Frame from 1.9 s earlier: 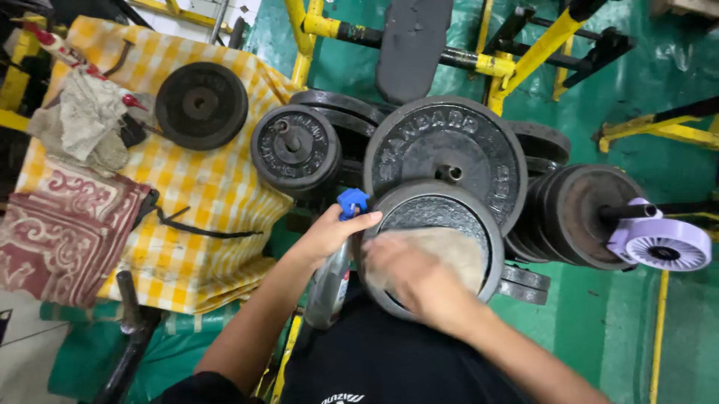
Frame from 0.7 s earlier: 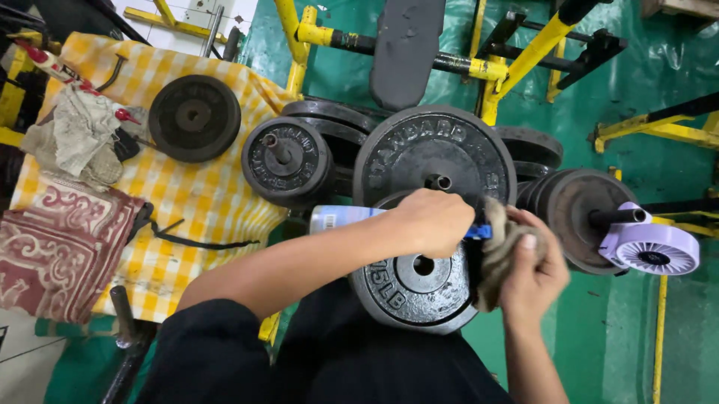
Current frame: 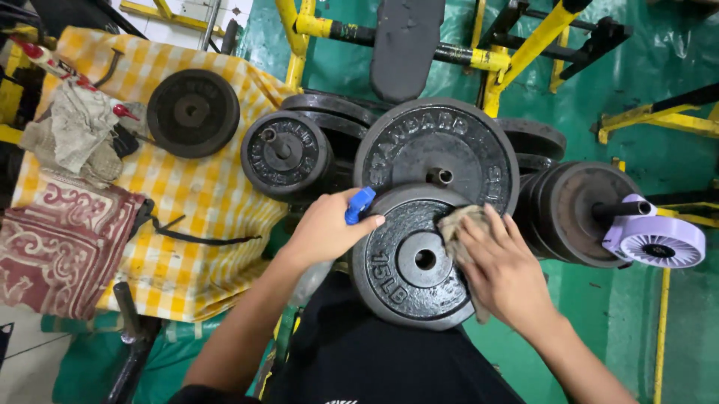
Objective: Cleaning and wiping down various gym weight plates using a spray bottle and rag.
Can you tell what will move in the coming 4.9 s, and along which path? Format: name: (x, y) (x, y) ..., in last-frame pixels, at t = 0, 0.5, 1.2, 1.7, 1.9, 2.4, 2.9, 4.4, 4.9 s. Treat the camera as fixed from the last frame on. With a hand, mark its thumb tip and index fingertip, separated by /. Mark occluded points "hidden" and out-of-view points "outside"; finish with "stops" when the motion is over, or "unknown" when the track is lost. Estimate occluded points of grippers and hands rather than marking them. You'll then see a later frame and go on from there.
black 15 lb weight plate: (424, 258) (420, 258) (422, 254) (425, 256) (425, 254) (416, 249) (416, 252) (414, 269) (414, 269)
clear spray bottle with blue trigger: (326, 251) (321, 256) (326, 251) (330, 250) (332, 254) (328, 264) (325, 265) (313, 272) (318, 268)
beige wiping rag: (466, 245) (490, 244) (492, 287) (471, 224) (479, 284) (447, 286) (409, 279) (406, 250) (400, 247)
left hand: (382, 223)/(369, 207) (375, 222)/(366, 204) (380, 222)/(368, 208) (382, 225)/(372, 205) (375, 222)/(376, 201) (364, 209)/(369, 193) (363, 212)/(373, 199) (320, 211)/(333, 188) (332, 210)/(344, 194)
right hand: (468, 260)/(462, 229) (500, 241)/(505, 233) (499, 302)/(507, 275) (481, 245)/(476, 209) (496, 328)/(484, 285) (427, 330)/(385, 313) (385, 328)/(348, 322) (394, 220)/(391, 198) (392, 272)/(382, 242)

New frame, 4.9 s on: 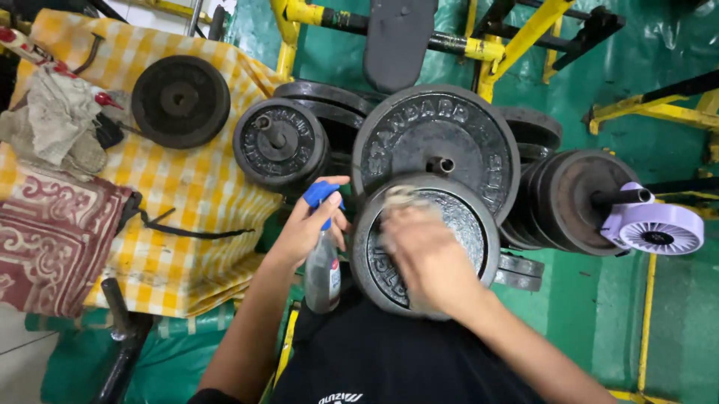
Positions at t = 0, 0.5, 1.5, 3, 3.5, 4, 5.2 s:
black 15 lb weight plate: (425, 247) (425, 247) (421, 248) (426, 242) (427, 245) (420, 242) (463, 239)
clear spray bottle with blue trigger: (322, 255) (319, 253) (319, 259) (326, 254) (323, 267) (323, 272) (338, 245)
beige wiping rag: (407, 230) (477, 281) (474, 223) (442, 279) (501, 287) (492, 281) (531, 280)
left hand: (336, 196)/(347, 181) (341, 200)/(348, 186) (344, 205)/(343, 191) (355, 201)/(355, 211) (367, 246)/(361, 234) (370, 244)/(365, 225) (381, 269)/(384, 212)
right hand: (398, 256)/(389, 226) (484, 269)/(480, 253) (462, 199)/(463, 172) (444, 318)/(411, 314) (503, 277)/(511, 254) (466, 278)/(465, 254) (529, 248)/(530, 212)

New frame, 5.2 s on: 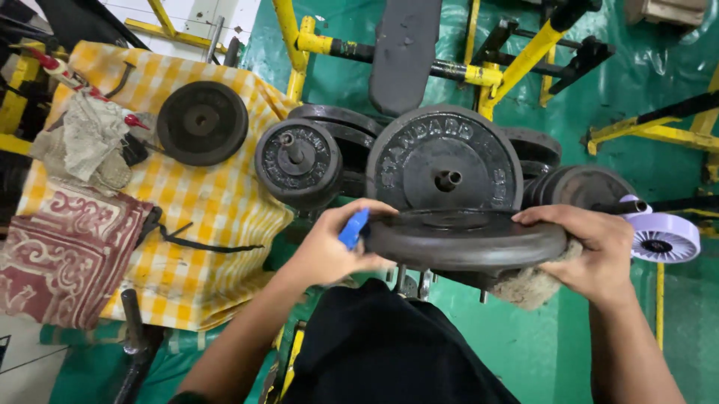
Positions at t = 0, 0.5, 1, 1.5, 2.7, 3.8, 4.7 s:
black 15 lb weight plate: (464, 239) (471, 216) (463, 221) (445, 270) (428, 265) (431, 259) (436, 256)
clear spray bottle with blue trigger: (346, 245) (357, 229) (350, 232) (338, 293) (325, 285) (337, 248) (338, 250)
beige wiping rag: (530, 281) (499, 268) (499, 273) (489, 333) (485, 323) (477, 258) (399, 286)
left hand: (386, 268)/(390, 214) (408, 230)/(393, 209) (399, 223)/(376, 215) (394, 257)/(379, 252) (374, 247)/(356, 248) (407, 244)/(379, 236) (387, 217)/(373, 212)
right hand: (528, 250)/(528, 216) (505, 237)/(522, 218) (518, 230)/(526, 208) (498, 276)/(490, 275) (493, 267)/(480, 270) (472, 258)/(503, 227) (403, 292)/(390, 268)

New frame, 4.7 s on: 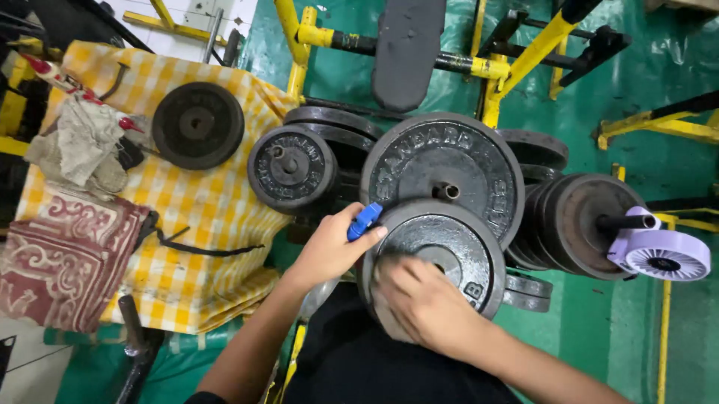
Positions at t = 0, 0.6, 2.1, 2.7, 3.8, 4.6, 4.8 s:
clear spray bottle with blue trigger: (333, 264) (331, 261) (343, 241) (342, 238) (306, 238) (309, 251) (316, 245)
beige wiping rag: (395, 301) (433, 307) (484, 284) (478, 294) (399, 245) (475, 259) (501, 301)
left hand: (383, 230)/(368, 223) (377, 229)/(363, 217) (390, 222)/(375, 213) (389, 222)/(373, 214) (360, 244)/(353, 213) (357, 230)/(350, 220) (355, 223)/(347, 207)
right hand: (399, 307)/(386, 283) (446, 356)/(415, 335) (485, 285)/(474, 247) (491, 299)/(469, 257) (409, 265)/(384, 230) (492, 269)/(477, 228) (519, 298)/(514, 255)

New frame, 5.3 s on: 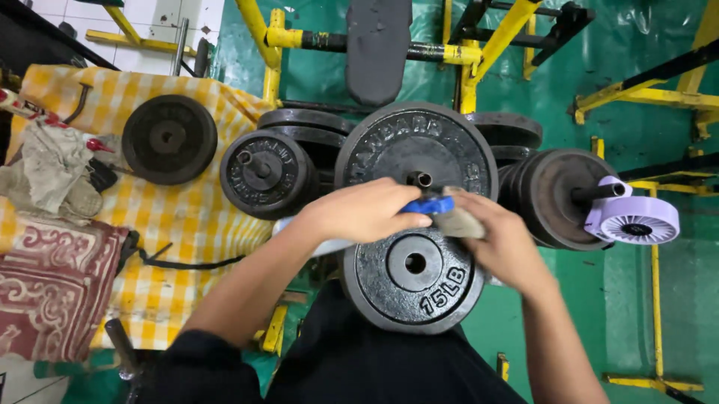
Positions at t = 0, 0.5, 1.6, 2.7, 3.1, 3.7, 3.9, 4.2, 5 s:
black 15 lb weight plate: (413, 263) (413, 263) (416, 254) (410, 249) (408, 253) (408, 253) (408, 253) (413, 247) (414, 250)
clear spray bottle with blue trigger: (354, 227) (334, 212) (319, 250) (308, 257) (303, 251) (296, 316) (280, 304) (300, 273) (313, 281)
beige wiping rag: (458, 218) (462, 227) (468, 322) (399, 296) (360, 317) (424, 235) (379, 241) (389, 298) (463, 299)
left hand: (428, 223)/(416, 212) (394, 202)/(380, 196) (362, 227)/(356, 214) (345, 224)/(355, 211) (337, 208)/(348, 209) (349, 318)/(337, 305) (331, 304)/(333, 285) (348, 250)/(346, 237) (354, 240)/(351, 219)
right hand: (469, 239)/(449, 194) (481, 251)/(462, 201) (491, 340)/(458, 314) (419, 321)/(378, 318) (379, 316)/(339, 309) (435, 228)/(430, 188) (399, 258)/(384, 223) (430, 341)/(402, 318) (484, 337)/(467, 310)

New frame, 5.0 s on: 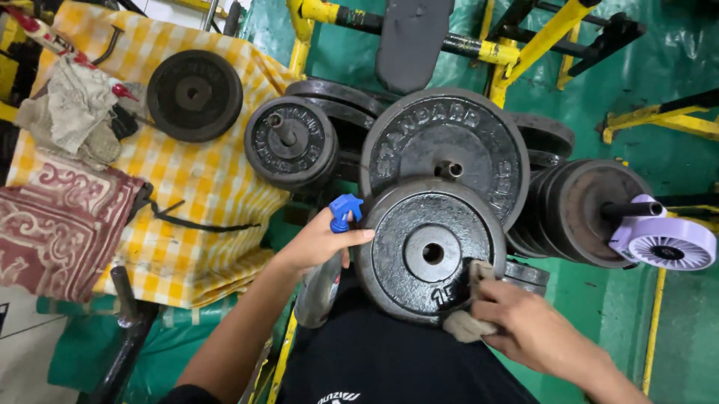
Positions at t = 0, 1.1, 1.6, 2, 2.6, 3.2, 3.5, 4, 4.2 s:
beige wiping rag: (474, 305) (451, 298) (404, 234) (462, 220) (410, 217) (408, 198) (445, 201) (486, 277) (483, 276)
left hand: (372, 234)/(370, 213) (347, 240)/(351, 223) (345, 245)/(351, 224) (356, 247)/(355, 227) (356, 237)/(353, 225) (362, 241)/(363, 224) (366, 246)/(363, 229) (377, 249)/(378, 219) (376, 251)/(374, 220)
right hand: (491, 344)/(477, 316) (463, 325)/(450, 299) (393, 283)/(363, 264) (464, 251)/(455, 223) (397, 260)/(374, 239) (397, 237)/(374, 211) (454, 234)/(432, 203) (468, 272)/(472, 257) (464, 276)/(470, 258)

